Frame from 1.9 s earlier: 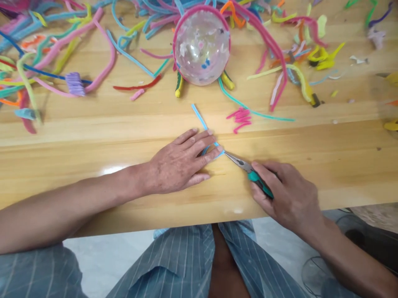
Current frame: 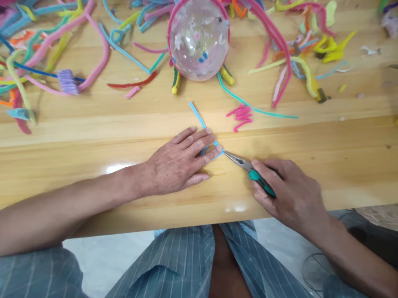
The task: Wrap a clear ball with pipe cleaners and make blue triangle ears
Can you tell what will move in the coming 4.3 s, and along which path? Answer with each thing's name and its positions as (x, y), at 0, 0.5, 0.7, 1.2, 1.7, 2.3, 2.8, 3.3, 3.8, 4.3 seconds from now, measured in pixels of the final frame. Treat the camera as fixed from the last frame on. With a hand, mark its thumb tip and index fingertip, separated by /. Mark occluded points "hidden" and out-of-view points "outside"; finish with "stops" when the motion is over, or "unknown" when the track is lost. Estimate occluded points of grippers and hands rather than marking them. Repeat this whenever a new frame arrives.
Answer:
green-handled needle-nose pliers: (254, 174) (254, 174) (254, 174) (260, 172) (272, 164) (263, 164) (245, 143) (245, 143) stops
bent light blue pipe cleaner: (207, 132) (208, 131) (207, 131) (206, 133) (205, 145) (206, 140) (202, 134) (205, 136) (204, 137) (205, 140)
left hand: (206, 176)/(221, 151) (207, 176)/(222, 151) (207, 176)/(222, 150) (208, 175)/(221, 151) (208, 156)/(211, 149) (201, 146)/(202, 138) (194, 138)/(196, 133) (197, 138)/(200, 135) stops
right hand: (254, 178)/(250, 163) (253, 179)/(251, 164) (254, 179)/(251, 163) (260, 176)/(257, 160) (269, 170)/(272, 151) (256, 171)/(254, 155) (243, 147)/(236, 130) (245, 148)/(233, 133) (244, 150)/(232, 135) (244, 151)/(232, 136)

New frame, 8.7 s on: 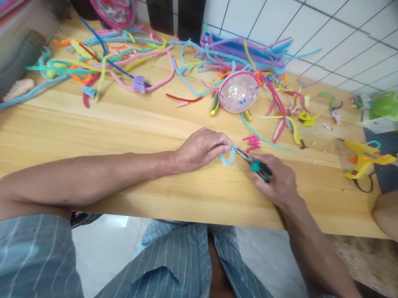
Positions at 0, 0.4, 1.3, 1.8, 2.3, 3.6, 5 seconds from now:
green-handled needle-nose pliers: (255, 166) (255, 165) (262, 165) (294, 170) (288, 175) stops
bent light blue pipe cleaner: (231, 154) (231, 154) (231, 151) (234, 146) (232, 140) (251, 127) (236, 140)
left hand: (232, 149)/(227, 150) (233, 149)/(227, 150) (229, 146)/(226, 148) (228, 141)/(226, 144) (232, 138)/(227, 142) (222, 127)/(230, 131) (243, 146)/(225, 149)
right hand: (251, 170)/(247, 158) (251, 170)/(248, 159) (258, 170)/(255, 157) (280, 168)/(286, 155) (238, 142)/(236, 140) (257, 135)/(260, 136) (236, 138)/(238, 137)

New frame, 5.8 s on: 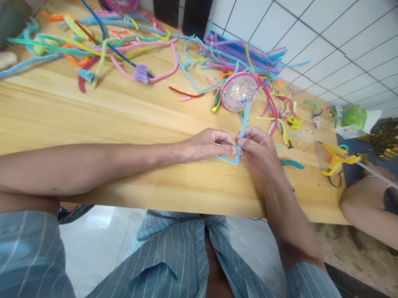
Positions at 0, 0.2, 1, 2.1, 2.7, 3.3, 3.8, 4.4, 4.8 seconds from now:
bent light blue pipe cleaner: (239, 145) (239, 145) (237, 146) (237, 146) (235, 143) (235, 144) (233, 142) stops
left hand: (239, 154)/(236, 152) (243, 156)/(233, 153) (236, 156)/(232, 155) (242, 153)/(234, 149) (246, 136)/(232, 139) (242, 136)/(230, 138) (241, 139)/(231, 138) (236, 131)/(230, 130) (235, 130)/(227, 131)
right hand: (232, 140)/(239, 140) (231, 141)/(240, 141) (232, 140)/(238, 142) (240, 137)/(235, 139) (234, 141)/(233, 138) (234, 141)/(233, 138) (230, 139)/(232, 138) (236, 141)/(233, 140) (232, 144)/(231, 143)

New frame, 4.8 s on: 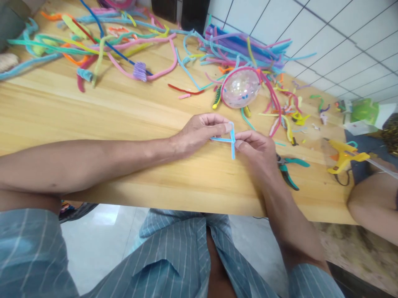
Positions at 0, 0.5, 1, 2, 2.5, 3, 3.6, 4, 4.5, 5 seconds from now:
bent light blue pipe cleaner: (231, 140) (231, 140) (232, 140) (241, 137) (237, 138) (238, 136) (236, 138) (234, 139) (233, 141) (230, 141)
left hand: (236, 128)/(228, 128) (238, 131)/(229, 131) (242, 133)/(228, 135) (235, 139)/(225, 139) (237, 138)/(229, 139) (240, 139)/(231, 140) (240, 142)/(229, 143) (236, 143)/(227, 143) (232, 140)/(224, 142) (230, 135)/(228, 137)
right hand: (233, 142)/(232, 141) (226, 141)/(230, 144) (227, 140)/(231, 146) (247, 129)/(252, 128) (240, 133)/(243, 132) (232, 137)/(243, 131) (230, 138)/(240, 141) (231, 138)/(239, 137) (234, 140)/(237, 136) (225, 149)/(226, 143)

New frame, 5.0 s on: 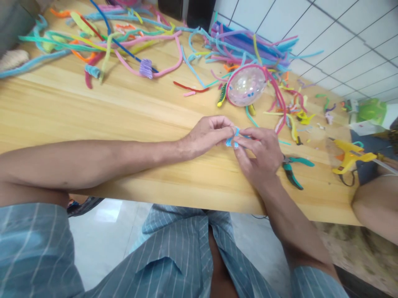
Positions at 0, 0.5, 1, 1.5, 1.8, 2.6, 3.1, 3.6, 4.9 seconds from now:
bent light blue pipe cleaner: (235, 138) (237, 140) (238, 136) (240, 131) (241, 131) (242, 129) (239, 138) (244, 140) (235, 144)
left hand: (236, 133)/(233, 134) (247, 131)/(231, 138) (245, 124)/(232, 129) (243, 118)/(231, 127) (243, 116)/(230, 127) (239, 122)/(230, 129) (243, 131)/(235, 131) (247, 140)/(238, 140) (239, 138)/(235, 139)
right hand: (230, 147)/(232, 141) (236, 147)/(233, 143) (241, 139)/(248, 133) (231, 139)/(235, 143) (233, 141)/(237, 142) (238, 137)/(240, 137) (239, 142)/(237, 140) (237, 138)/(240, 139) (237, 138)/(237, 136)

